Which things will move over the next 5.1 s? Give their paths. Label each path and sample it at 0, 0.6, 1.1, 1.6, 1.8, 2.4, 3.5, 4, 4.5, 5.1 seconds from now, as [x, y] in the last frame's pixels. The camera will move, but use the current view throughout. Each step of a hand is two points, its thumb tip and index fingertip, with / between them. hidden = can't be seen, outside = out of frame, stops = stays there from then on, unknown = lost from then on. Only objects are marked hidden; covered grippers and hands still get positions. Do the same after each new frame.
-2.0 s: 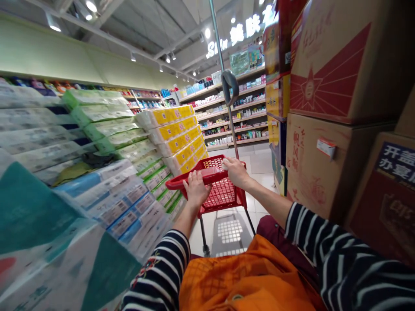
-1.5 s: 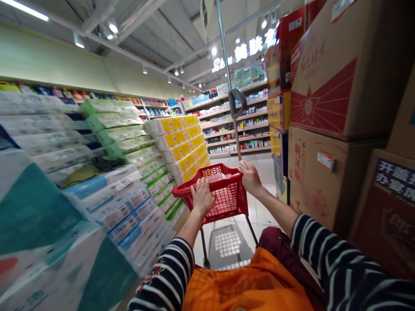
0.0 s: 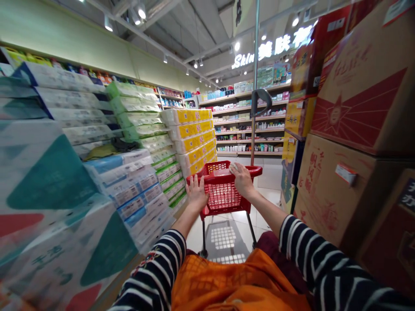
small white wiping cloth: [233, 168] [222, 170] [206, 173] [189, 176] [209, 170] [235, 168] [238, 167] [230, 171] [234, 170] [226, 170]
left hand: [207, 193]/[202, 177] [203, 192]/[199, 176] [197, 191]/[192, 175] [186, 187]/[181, 174] [192, 189]/[190, 174] [201, 189]/[202, 176] [214, 191]/[213, 175] [216, 190]/[214, 174] [209, 186]/[205, 175] [202, 181]/[199, 180]
right hand: [237, 175]/[229, 167] [228, 177]/[218, 169] [212, 181]/[203, 173] [191, 183]/[185, 178] [214, 176]/[206, 170] [239, 174]/[231, 166] [243, 178]/[236, 167] [237, 179]/[228, 170] [241, 178]/[232, 170] [233, 182]/[224, 172]

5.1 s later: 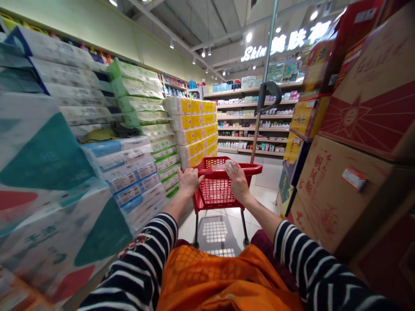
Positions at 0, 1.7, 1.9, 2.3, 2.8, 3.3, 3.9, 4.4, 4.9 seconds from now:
small red shopping cart: [219, 186] [214, 183] [214, 183] [214, 183] [217, 187] [213, 185] [207, 189] stops
small white wiping cloth: [228, 165] [240, 165] [242, 167] [249, 169] [258, 164] [251, 166] [246, 167] [249, 164] [243, 167]
left hand: [203, 174]/[199, 173] [225, 182]/[223, 174] [230, 183]/[226, 174] [234, 183]/[230, 176] [239, 187]/[234, 175] [230, 190]/[225, 176] [218, 195]/[214, 180] [218, 197]/[217, 182] [211, 200]/[208, 185]
right hand: [234, 177]/[226, 166] [242, 173]/[235, 166] [241, 173]/[235, 168] [250, 173]/[245, 168] [263, 171]/[255, 166] [250, 172]/[245, 169] [245, 174]/[240, 170] [246, 170]/[243, 167] [243, 170]/[240, 168]

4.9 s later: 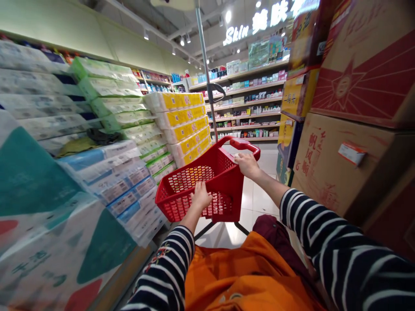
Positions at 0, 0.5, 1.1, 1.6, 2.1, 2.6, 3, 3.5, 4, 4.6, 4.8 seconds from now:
small white wiping cloth: [237, 158] [229, 164] [229, 165] [228, 167] [236, 161] [235, 161] [221, 171] [253, 148] [221, 170] [205, 178] [207, 178]
left hand: [209, 197]/[205, 182] [208, 202]/[202, 185] [209, 203]/[204, 185] [207, 203]/[204, 186] [204, 205]/[200, 188] [199, 206]/[194, 190] [201, 204]/[195, 189] [198, 205]/[196, 190] [195, 207]/[191, 191] [204, 194]/[204, 177] [210, 189]/[209, 176]
right hand: [238, 161]/[234, 160] [233, 170]/[228, 166] [235, 172]/[229, 167] [231, 175]/[226, 170] [239, 170]/[233, 163] [239, 169]/[233, 163] [227, 179]/[220, 173] [255, 155]/[251, 150] [227, 176]/[220, 171] [207, 197]/[203, 179] [212, 195]/[208, 176]

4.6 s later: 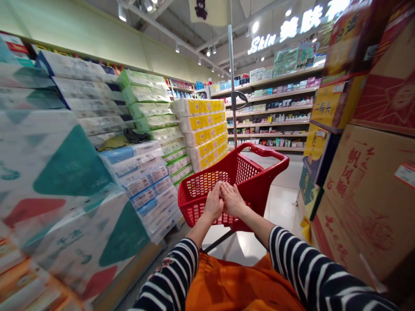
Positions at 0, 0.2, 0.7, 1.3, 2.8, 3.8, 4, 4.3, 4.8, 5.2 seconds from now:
small white wiping cloth: [221, 185] [223, 185] [222, 192] [215, 194] [211, 194] [230, 190] [220, 191] [242, 179] [239, 183] [267, 167]
left hand: [219, 201]/[221, 183] [226, 196]/[225, 183] [217, 196]/[218, 187] [213, 194]/[212, 190] [211, 196]/[210, 188] [228, 192]/[227, 183] [221, 194]/[219, 186] [243, 190]/[243, 177] [235, 201]/[229, 185] [236, 201]/[230, 185]
right hand: [222, 205]/[219, 185] [227, 203]/[225, 183] [243, 196]/[237, 182] [241, 200]/[235, 185] [251, 192]/[244, 180] [252, 194]/[244, 182] [252, 194]/[244, 181] [246, 191]/[239, 180] [240, 187]/[236, 183] [264, 177]/[262, 168]

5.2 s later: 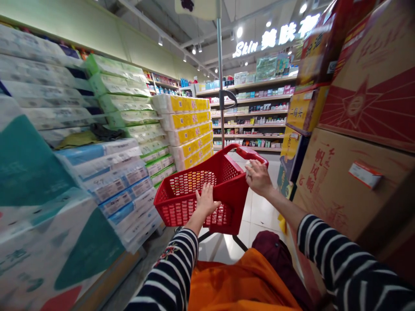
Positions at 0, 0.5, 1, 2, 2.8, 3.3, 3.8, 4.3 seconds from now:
small red shopping cart: [206, 191] [208, 191] [215, 188] [214, 187] [212, 184] stops
small white wiping cloth: [248, 167] [237, 171] [193, 191] [185, 213] hidden hidden [205, 200] [219, 204]
left hand: [219, 201]/[213, 185] [187, 209]/[181, 193] [175, 221]/[169, 205] [178, 228]/[174, 212] [175, 209]/[178, 208] [187, 219]/[182, 210] [201, 219]/[197, 206] [213, 212]/[210, 199]
right hand: [246, 176]/[244, 168] [240, 180]/[235, 174] [199, 200]/[191, 198] [188, 220]/[182, 219] [188, 206]/[179, 205] [194, 207]/[185, 206] [209, 206]/[201, 204] [222, 206]/[216, 204]

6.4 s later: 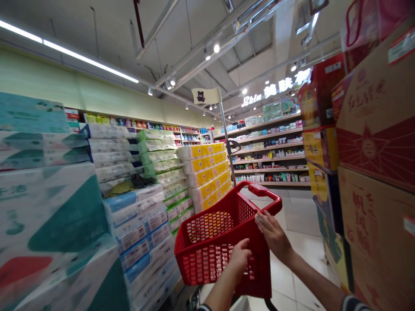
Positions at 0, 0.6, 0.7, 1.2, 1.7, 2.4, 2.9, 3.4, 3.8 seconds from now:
small red shopping cart: [225, 242] [227, 237] [227, 235] [229, 235] [231, 235] [231, 235] [232, 236] [229, 234] [228, 235]
small white wiping cloth: [259, 217] [241, 235] [236, 219] [222, 240] [215, 263] [195, 258] [197, 278] [220, 270] [224, 241]
right hand: [264, 230]/[254, 221] [248, 246]/[238, 239] [243, 236]/[233, 228] [229, 256]/[219, 251] [219, 272]/[210, 267] [201, 274]/[192, 270] [198, 285]/[194, 283] [222, 278]/[216, 274] [229, 255]/[220, 249]

